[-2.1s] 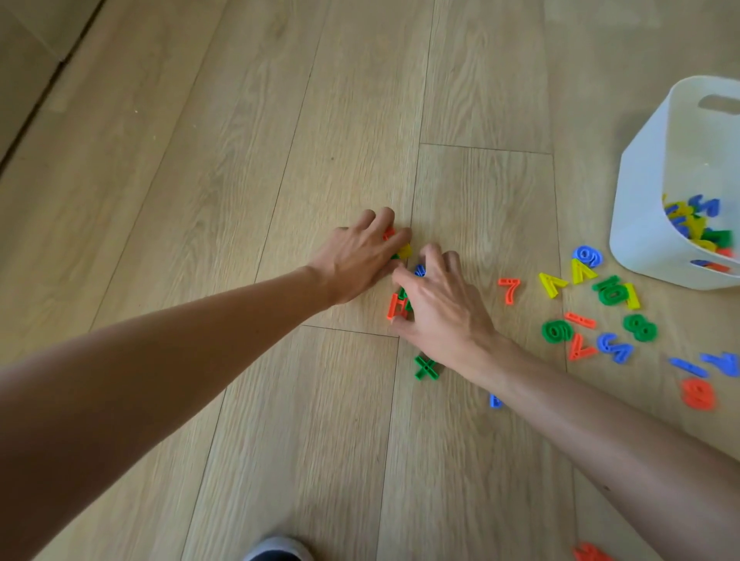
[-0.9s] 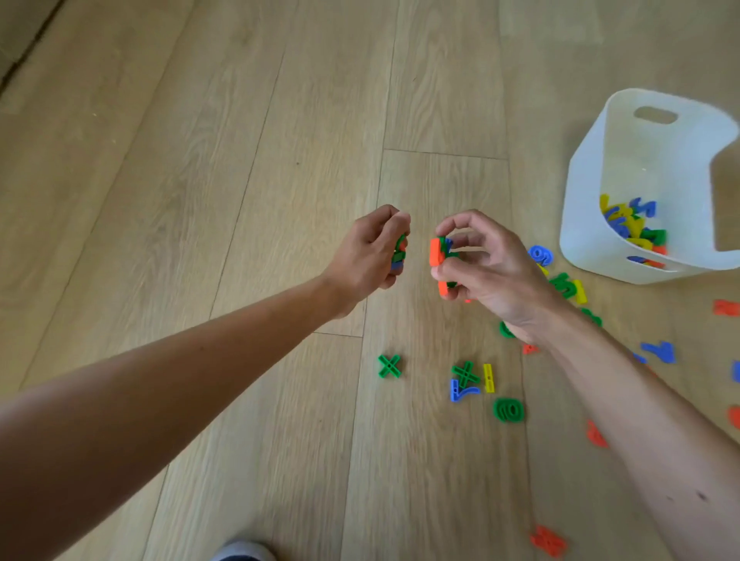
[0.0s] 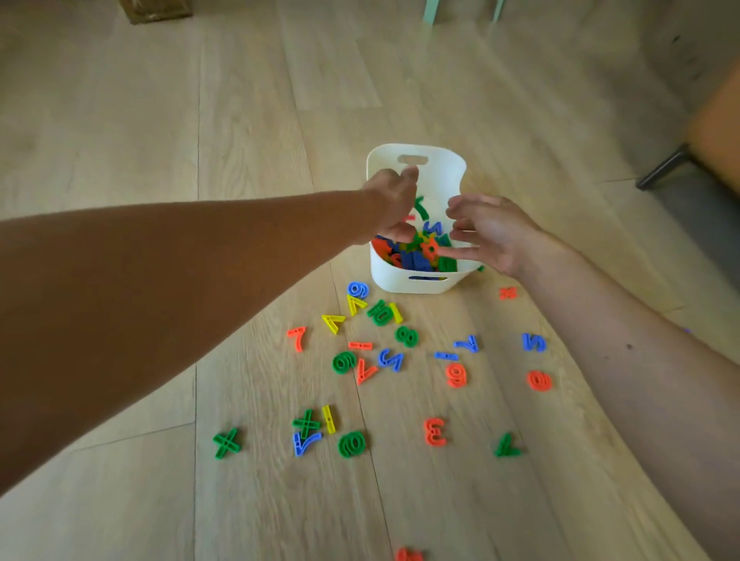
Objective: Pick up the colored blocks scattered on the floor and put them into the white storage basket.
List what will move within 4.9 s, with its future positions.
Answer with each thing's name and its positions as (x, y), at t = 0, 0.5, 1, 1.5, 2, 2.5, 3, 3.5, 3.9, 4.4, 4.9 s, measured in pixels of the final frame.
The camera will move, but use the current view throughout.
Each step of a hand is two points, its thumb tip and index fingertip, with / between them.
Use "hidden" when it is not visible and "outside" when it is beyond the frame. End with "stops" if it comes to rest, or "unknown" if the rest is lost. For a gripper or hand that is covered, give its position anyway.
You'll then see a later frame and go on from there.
bunch of green cross and yellow blocks: (227, 442) (227, 442) (220, 424) (254, 442) (309, 425) (316, 428) (314, 427) (307, 429) (285, 427) (245, 392) (251, 382)
bunch of orange, green, yellow and blue blocks: (330, 434) (330, 434) (330, 434) (338, 425) (354, 443) (341, 420) (336, 421) (334, 425) (346, 411) (313, 458) (312, 450)
left hand: (409, 168)/(406, 199) (220, 291)/(230, 286) (221, 412)/(229, 394) (260, 453)/(270, 435) (315, 462)/(308, 401) (318, 456)/(304, 407) (300, 436)/(304, 416) (295, 447)/(302, 425) (275, 429)/(285, 423) (251, 397)/(257, 390) (260, 389)/(267, 383)
right hand: (445, 213)/(445, 206) (316, 347)/(310, 333) (301, 366)/(286, 353) (325, 450)/(331, 420) (346, 461)/(351, 444) (327, 443)/(331, 408) (316, 439)/(315, 413) (307, 443)/(312, 429) (330, 428)/(329, 428) (307, 473)/(310, 470) (317, 471)/(316, 466)

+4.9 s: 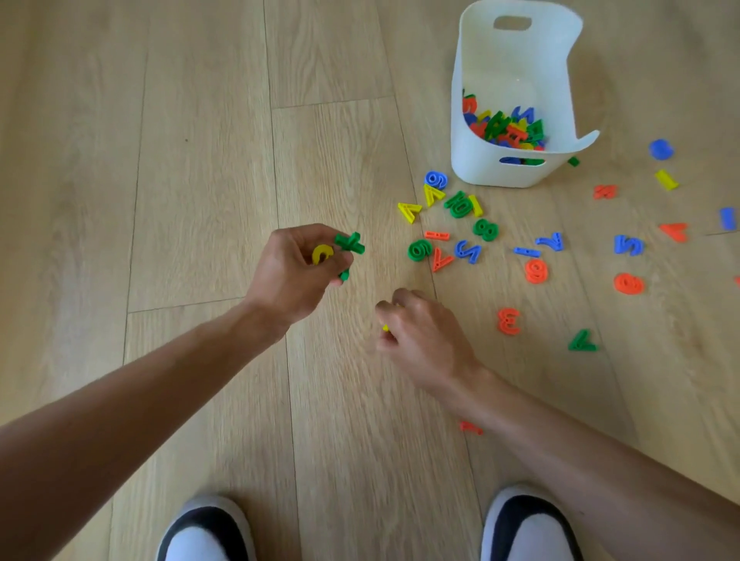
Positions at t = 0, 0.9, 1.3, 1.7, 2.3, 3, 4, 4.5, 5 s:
bunch of green cross and yellow blocks: (339, 251) (511, 86) hidden hidden hidden hidden hidden hidden hidden
bunch of orange, green, yellow and blue blocks: (386, 327) (555, 95) hidden hidden hidden hidden hidden hidden hidden
bunch of yellow, orange and blue blocks: (427, 199) (427, 199) (427, 199) (427, 199) (429, 232) (433, 242) (435, 232) (433, 213) (551, 51)
bunch of green and blue blocks: (472, 222) (472, 222) (472, 222) (472, 222) (457, 231) (451, 235) (463, 227) (461, 218) (573, 80)
left hand: (348, 257)/(355, 252) (502, 64)/(507, 75) (450, 65)/(480, 73) (408, 206)/(451, 175) (428, 271)/(444, 202) (440, 238)/(438, 218) (435, 247)/(443, 220) (449, 228)/(448, 221) (561, 77)/(555, 54)
right hand: (393, 343)/(394, 337) (557, 57)/(554, 63) (572, 94)/(553, 86) (462, 244)/(455, 207) (450, 261)/(450, 200) (433, 254)/(448, 222) (453, 239)/(457, 215) (457, 237)/(465, 212) (556, 106)/(578, 67)

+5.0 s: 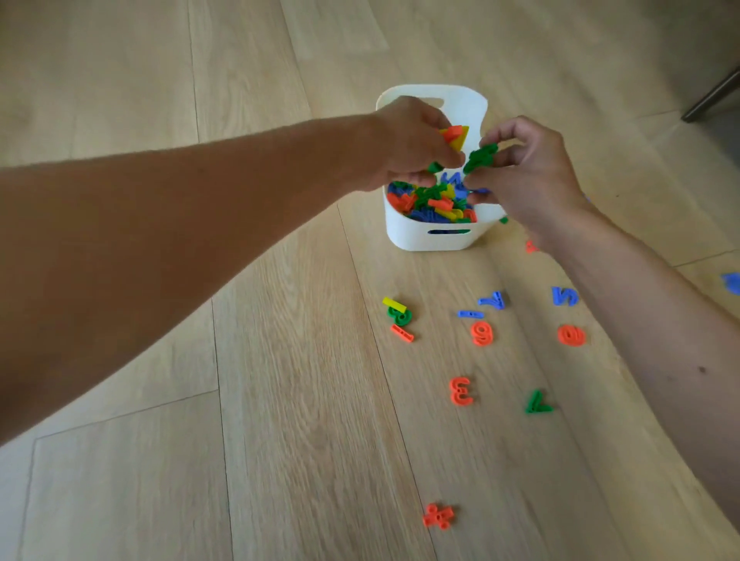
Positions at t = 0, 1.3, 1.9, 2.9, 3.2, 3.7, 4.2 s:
bunch of green, yellow, orange and blue blocks: (399, 318) (411, 349) (450, 321) (495, 326) (503, 344) (491, 336) (469, 330)
bunch of orange and green blocks: (460, 391) (453, 402) (430, 536) (536, 405) (530, 389) (541, 366) (496, 312)
left hand: (464, 164)/(457, 141) (401, 341)/(419, 336) (452, 323)/(458, 315) (517, 347)/(499, 294) (509, 348)/(506, 320) (480, 336)/(500, 324) (475, 308)/(506, 318)
right hand: (468, 185)/(480, 151) (450, 409)/(440, 393) (429, 541)/(419, 522) (531, 420)/(525, 400) (529, 401)/(523, 388) (537, 371)/(530, 359) (490, 324)/(481, 306)

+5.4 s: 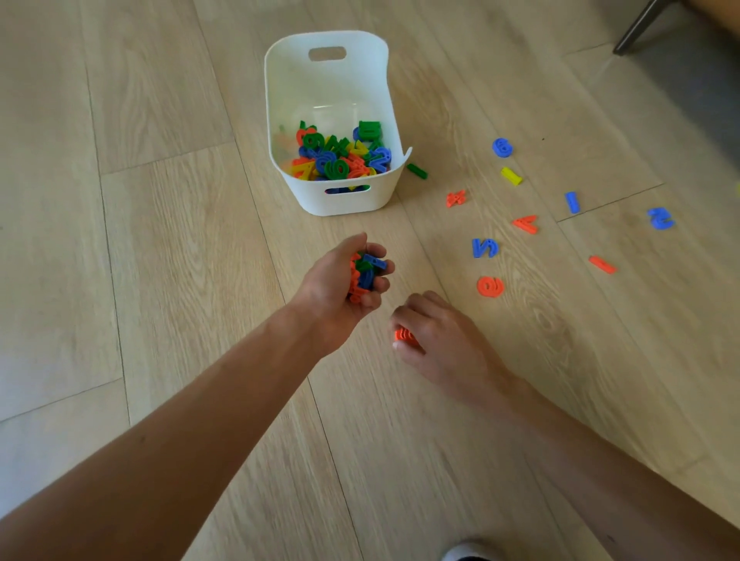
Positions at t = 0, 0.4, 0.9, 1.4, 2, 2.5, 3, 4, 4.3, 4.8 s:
bunch of green, yellow, orange and blue blocks: (365, 275) (333, 138) (331, 113) hidden hidden hidden hidden hidden hidden hidden
orange number nine block: (404, 337) (388, 108) (351, 94) hidden hidden hidden hidden hidden hidden hidden
bunch of blue and yellow blocks: (505, 158) (505, 158) (505, 158) (506, 156) (507, 153) (510, 174) (521, 173) outside outside (607, 239)
bunch of green, orange and blue blocks: (457, 199) (457, 199) (457, 199) (457, 199) (457, 199) (460, 204) (455, 206) (484, 239) (495, 236) (492, 260)
left hand: (368, 240)/(381, 257) (324, 89)/(347, 109) (317, 27)/(302, 52) (475, 20)/(473, 47) (469, 202)/(446, 160) (468, 210)/(466, 195) (454, 215)/(456, 194) (506, 253)/(509, 226) (521, 250)/(517, 217) (503, 297)/(507, 220)
right hand: (401, 341)/(399, 336) (383, 88)/(380, 97) (370, 101)/(364, 91) (496, 83)/(493, 71) (507, 174)/(494, 140) (510, 185)/(503, 167) (515, 183)/(512, 168) outside outside (598, 247)/(597, 241)

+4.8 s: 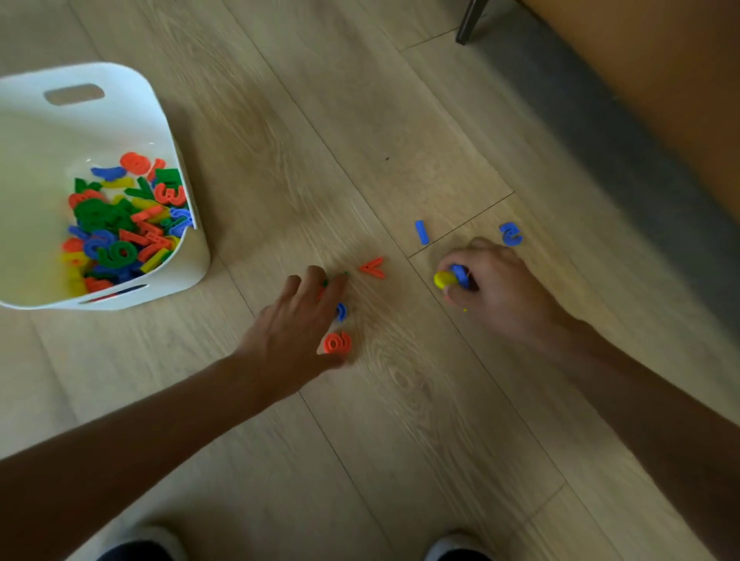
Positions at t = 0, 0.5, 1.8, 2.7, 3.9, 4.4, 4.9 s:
bunch of blue and yellow blocks: (453, 278) (443, 299) (378, 269) (254, 183) hidden hidden hidden
bunch of green, orange and blue blocks: (338, 322) (341, 299) (332, 307) (150, 197) hidden hidden hidden
orange V-shaped block: (372, 268) (372, 268) (372, 268) (372, 268) (385, 283) (412, 257) (328, 226)
blue number five block: (510, 234) (510, 234) (510, 234) (510, 234) (510, 234) (510, 230) (499, 223)
left hand: (353, 365)/(346, 275) (353, 328)/(358, 288) (346, 309)/(350, 297) (180, 169)/(197, 174) (395, 285)/(407, 259) (410, 251)/(421, 245) (409, 231)/(427, 225)
right hand: (445, 288)/(443, 282) (445, 309)/(440, 293) (381, 274)/(374, 265) (248, 196)/(244, 178) (522, 198)/(516, 184) (510, 234)/(510, 227) (495, 223)/(498, 221)

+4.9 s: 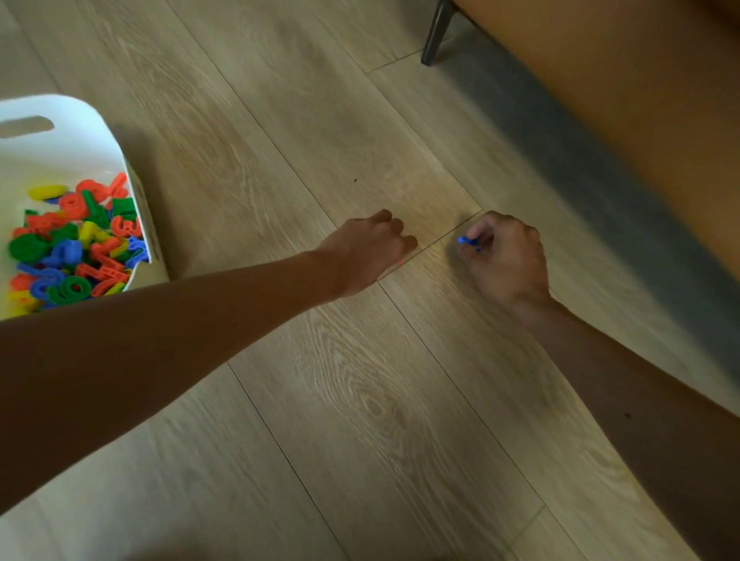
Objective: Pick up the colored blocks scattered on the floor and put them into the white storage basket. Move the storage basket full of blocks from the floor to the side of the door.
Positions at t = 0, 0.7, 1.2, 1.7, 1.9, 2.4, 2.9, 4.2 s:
orange V-shaped block: (284, 257) (44, 200) hidden hidden hidden hidden hidden hidden
blue number five block: (467, 242) (172, 198) (53, 228) hidden hidden hidden hidden hidden
blue bar block: (389, 252) (389, 252) (389, 252) (264, 255) (215, 257) (90, 261) hidden hidden
left hand: (378, 252)/(396, 246) (103, 209)/(105, 201) outside (93, 434)/(93, 410) (80, 424)/(87, 416) outside (18, 142)/outside unknown
right hand: (463, 242)/(466, 240) (171, 199)/(174, 193) (93, 205)/(89, 209) (40, 274)/(33, 275) (40, 277)/(33, 281) (51, 285)/(26, 288) outside/(20, 319) unknown

